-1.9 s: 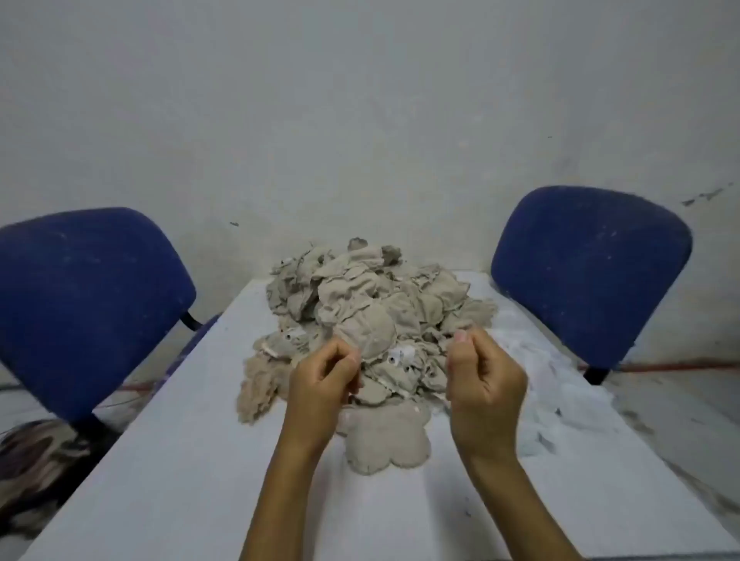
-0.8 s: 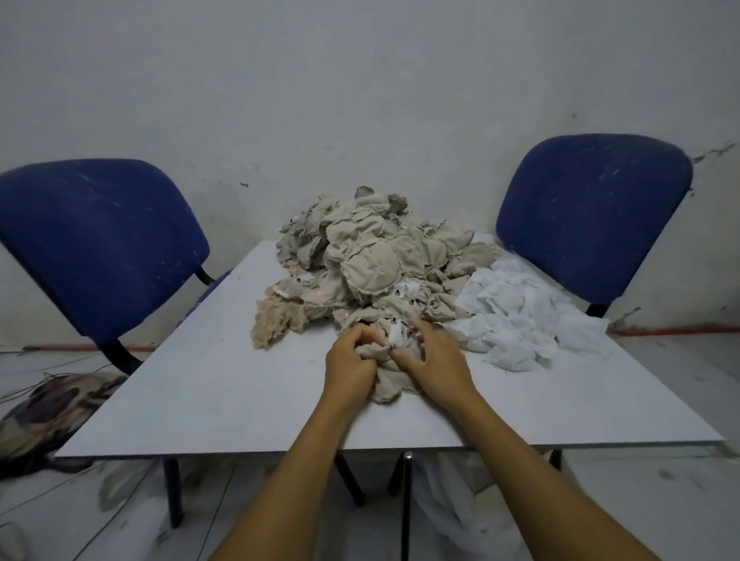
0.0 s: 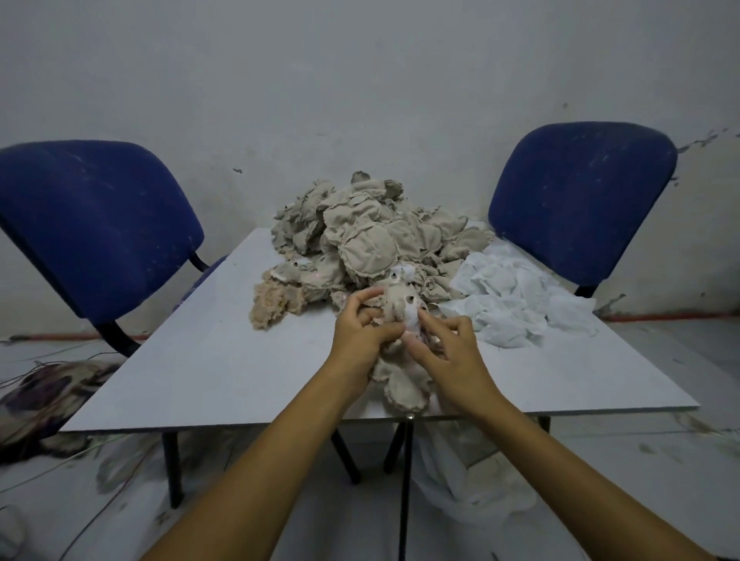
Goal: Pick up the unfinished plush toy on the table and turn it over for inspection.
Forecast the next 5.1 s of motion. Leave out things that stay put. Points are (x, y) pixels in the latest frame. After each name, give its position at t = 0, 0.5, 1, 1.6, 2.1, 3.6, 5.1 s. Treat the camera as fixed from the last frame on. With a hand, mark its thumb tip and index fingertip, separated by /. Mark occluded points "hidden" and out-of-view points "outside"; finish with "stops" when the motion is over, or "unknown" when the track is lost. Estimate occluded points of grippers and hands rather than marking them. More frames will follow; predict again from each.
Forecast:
unstuffed beige plush toy: (401, 347) (425, 349) (401, 361) (423, 375) (410, 379) (418, 399) (414, 441)
left hand: (404, 328)/(388, 293) (415, 319)/(407, 305) (387, 305)/(384, 306) (432, 356)/(425, 344) (433, 330)/(420, 359) (399, 369)/(391, 385) (393, 469)/(384, 462)
right hand: (405, 337)/(413, 309) (428, 313)/(432, 299) (405, 356)/(397, 327) (437, 341)/(438, 339) (423, 368)/(417, 373) (421, 404)/(427, 390) (424, 472)/(424, 458)

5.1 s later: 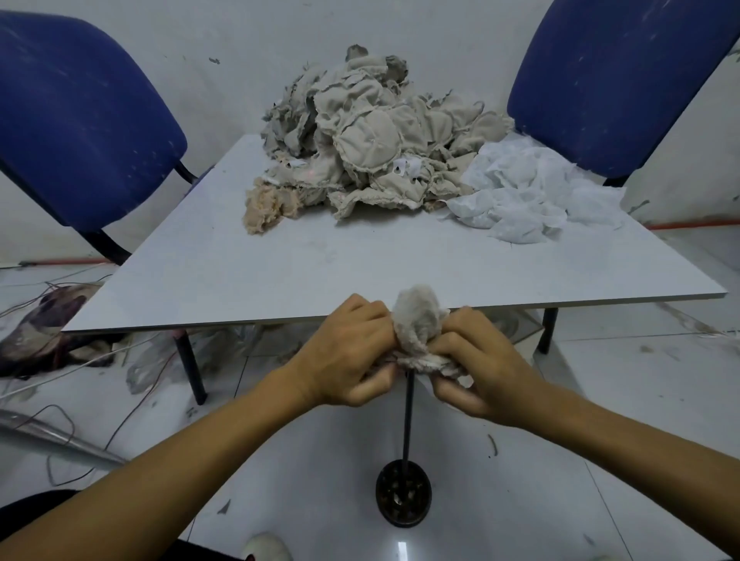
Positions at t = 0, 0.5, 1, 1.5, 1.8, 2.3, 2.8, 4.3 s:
unstuffed beige plush toy: (419, 330) (434, 251) (423, 265) (438, 261) (423, 270) (436, 273) (405, 270) (425, 323)
left hand: (397, 355)/(388, 350) (425, 249)/(428, 256) (418, 241)/(407, 245) (430, 248)/(423, 244) (409, 240)/(396, 248) (428, 268)/(417, 260) (397, 249)/(384, 254) (398, 345)/(402, 341)
right hand: (429, 359)/(429, 345) (437, 257)/(442, 250) (422, 265)/(416, 259) (434, 244)/(437, 249) (423, 256)/(408, 258) (428, 249)/(428, 257) (416, 287)/(397, 265) (442, 359)/(446, 357)

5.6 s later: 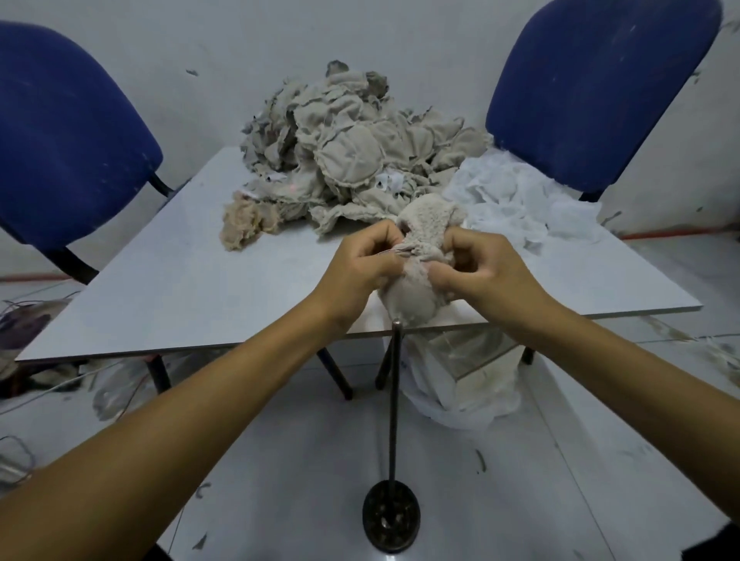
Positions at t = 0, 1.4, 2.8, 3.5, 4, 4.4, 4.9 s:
unstuffed beige plush toy: (419, 257) (410, 280) (403, 273) (402, 273) (404, 270) (400, 269) (394, 269)
left hand: (405, 267)/(395, 259) (407, 273)/(394, 290) (393, 281)/(389, 289) (385, 290)/(386, 293) (392, 291)/(391, 296) (391, 287)/(385, 285) (388, 277)/(377, 284)
right hand: (420, 273)/(435, 274) (407, 283)/(435, 292) (394, 291)/(423, 293) (391, 297)/(411, 297) (395, 279)/(419, 287) (400, 279)/(405, 284) (393, 272)/(400, 292)

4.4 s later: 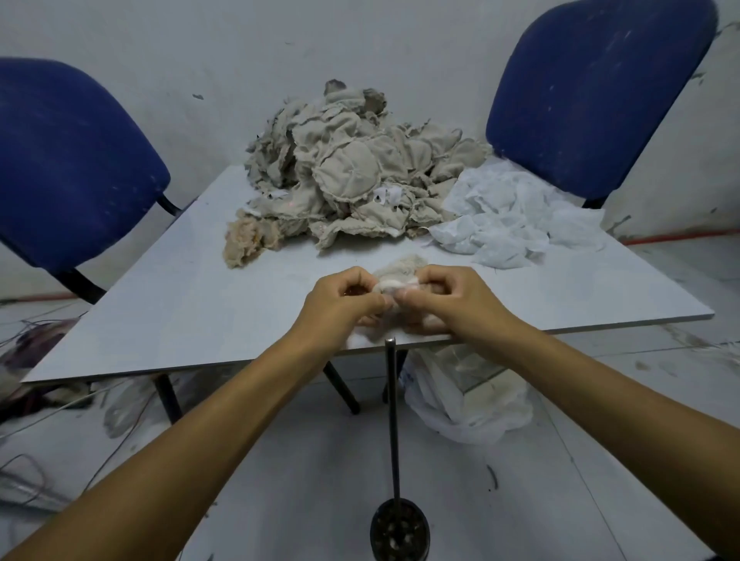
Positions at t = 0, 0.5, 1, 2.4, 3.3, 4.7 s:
unstuffed beige plush toy: (397, 283) (390, 283) (398, 278) (381, 292) (384, 294) (369, 264)
left hand: (388, 301)/(382, 300) (385, 292)/(373, 299) (383, 297)/(379, 297) (356, 301)/(379, 293) (367, 299)/(381, 288) (290, 286)/(309, 291)
right hand: (397, 293)/(402, 298) (390, 287)/(397, 306) (395, 297)/(402, 302) (401, 295)/(398, 288) (407, 294)/(389, 277) (458, 250)/(457, 258)

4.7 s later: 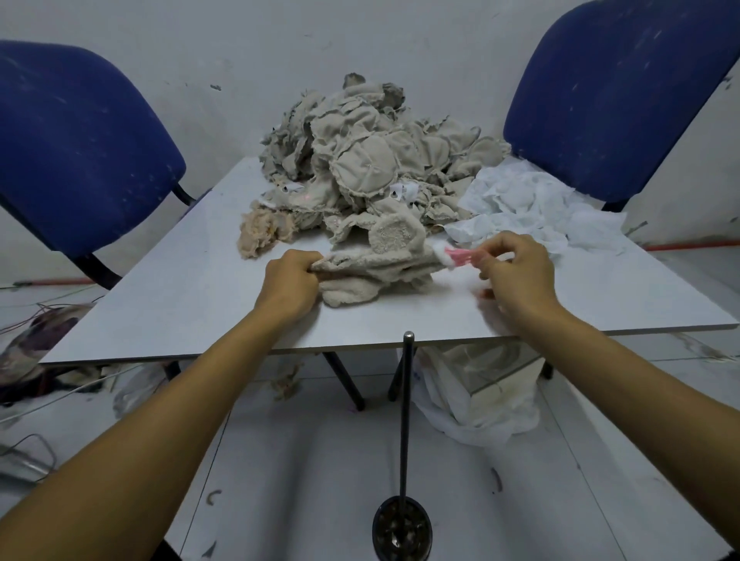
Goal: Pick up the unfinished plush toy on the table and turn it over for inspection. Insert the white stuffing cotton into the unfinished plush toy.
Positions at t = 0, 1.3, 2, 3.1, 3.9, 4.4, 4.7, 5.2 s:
unstuffed beige plush toy: (384, 260) (417, 307) (425, 312) (399, 317) (406, 363) (420, 362) (419, 348) (411, 371)
left hand: (304, 280)/(323, 286) (393, 262)/(386, 278) (410, 279)/(410, 269) (392, 260)/(407, 266) (402, 337)/(408, 331) (390, 375)/(404, 357) (389, 361)/(382, 349) (409, 380)/(405, 361)
right hand: (475, 250)/(474, 258) (407, 272)/(427, 274) (419, 288)/(421, 264) (418, 320)/(410, 308) (436, 375)/(434, 306) (448, 384)/(456, 346) (444, 348)/(444, 328) (419, 365)/(427, 355)

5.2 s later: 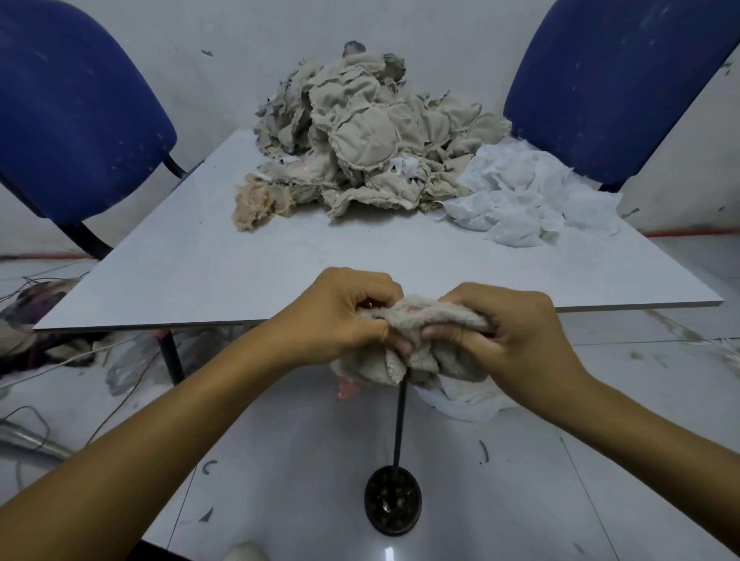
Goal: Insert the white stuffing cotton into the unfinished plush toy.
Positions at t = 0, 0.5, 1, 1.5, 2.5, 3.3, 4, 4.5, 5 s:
unstuffed beige plush toy: (412, 338) (410, 345) (423, 328) (426, 338) (430, 325) (426, 333) (422, 332) (412, 311) (421, 306)
left hand: (409, 346)/(405, 329) (422, 338)/(410, 329) (442, 316)/(417, 311) (437, 337)/(417, 328) (419, 320)/(406, 303) (416, 360)/(419, 318) (415, 323)/(393, 308) (381, 320)/(393, 302) (423, 300)/(419, 285)
right hand: (420, 331)/(428, 322) (406, 360)/(435, 355) (403, 347)/(403, 311) (422, 349)/(422, 352) (435, 311)/(449, 294) (421, 324)/(427, 314) (416, 351)/(416, 331) (419, 338)/(419, 285) (439, 309)/(435, 286)

